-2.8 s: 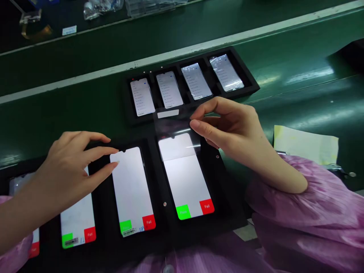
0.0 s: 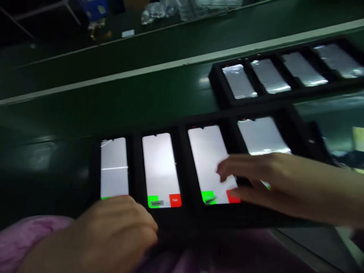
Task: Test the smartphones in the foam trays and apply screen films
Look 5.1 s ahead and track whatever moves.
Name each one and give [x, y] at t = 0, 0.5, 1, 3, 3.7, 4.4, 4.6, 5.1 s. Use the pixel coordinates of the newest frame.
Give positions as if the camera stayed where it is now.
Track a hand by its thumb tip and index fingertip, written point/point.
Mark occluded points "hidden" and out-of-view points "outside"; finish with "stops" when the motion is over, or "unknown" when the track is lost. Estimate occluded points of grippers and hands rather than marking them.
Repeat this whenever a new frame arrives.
clear screen film with barcode label: [161, 171] [163, 173] [165, 175] [169, 165] stops
clear screen film with barcode label: [114, 168] [114, 168] [114, 168] [116, 168] [115, 130] [117, 141] [115, 161] [116, 175]
left hand: [148, 234]/[155, 231] [91, 193]/[109, 194] [105, 150]/[109, 143] [93, 139]/[107, 139] [84, 163]/[93, 160] [94, 198]/[108, 189] [80, 207]/[93, 197] [88, 229]/[95, 210]

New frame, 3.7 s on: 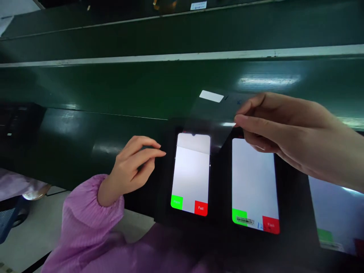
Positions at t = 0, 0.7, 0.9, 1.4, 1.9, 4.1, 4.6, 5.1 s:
clear screen film with barcode label: [209, 121] [204, 138] [196, 165] [196, 184] stops
left hand: [152, 154]/[167, 154] [159, 201]/[178, 196] [150, 213]/[168, 206] [149, 238]/[170, 225] [245, 262]/[287, 263] unknown
right hand: [231, 118]/[237, 123] [229, 144]/[234, 147] [235, 187]/[226, 175] unknown

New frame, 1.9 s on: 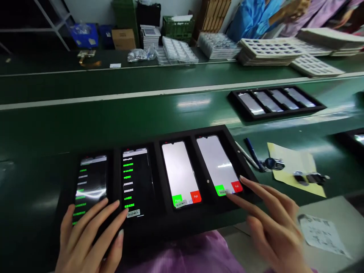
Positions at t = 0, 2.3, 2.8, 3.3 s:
right hand: [237, 208]/[222, 194] [235, 183]/[224, 175] [225, 176]/[216, 161] [201, 188]/[188, 172]

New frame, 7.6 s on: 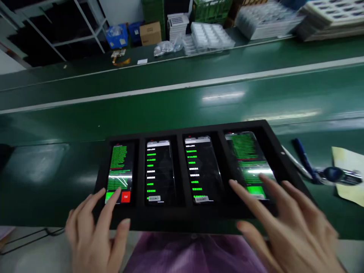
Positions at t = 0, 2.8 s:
left hand: [120, 221]/[118, 195] [130, 174]/[143, 159]
right hand: [242, 223]/[237, 188] [284, 201]/[259, 185]

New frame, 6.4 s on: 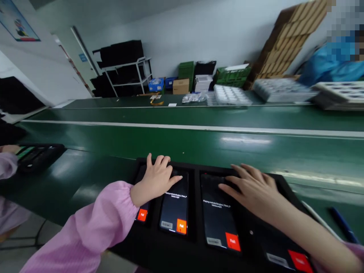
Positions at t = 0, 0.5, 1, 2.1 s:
clear screen film with barcode label: [219, 215] [256, 218] [335, 225] [223, 210]
clear screen film with barcode label: [175, 205] [152, 186] [130, 187] [174, 200]
black smartphone: [175, 205] [152, 186] [130, 187] [174, 200]
black smartphone: [219, 215] [256, 218] [335, 225] [223, 210]
left hand: [180, 172]/[172, 172] [139, 165]/[137, 144] [123, 136]/[146, 137] [143, 218]/[149, 206]

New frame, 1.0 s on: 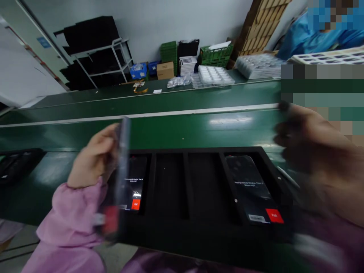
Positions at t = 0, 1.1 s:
clear screen film with barcode label: [301, 182] [212, 187]
clear screen film with barcode label: [117, 182] [166, 186]
black smartphone: [117, 182] [166, 186]
black smartphone: [301, 182] [212, 187]
left hand: [99, 130]/[128, 128] [137, 209]/[140, 197]
right hand: [259, 137]/[246, 130] [265, 233]/[250, 213]

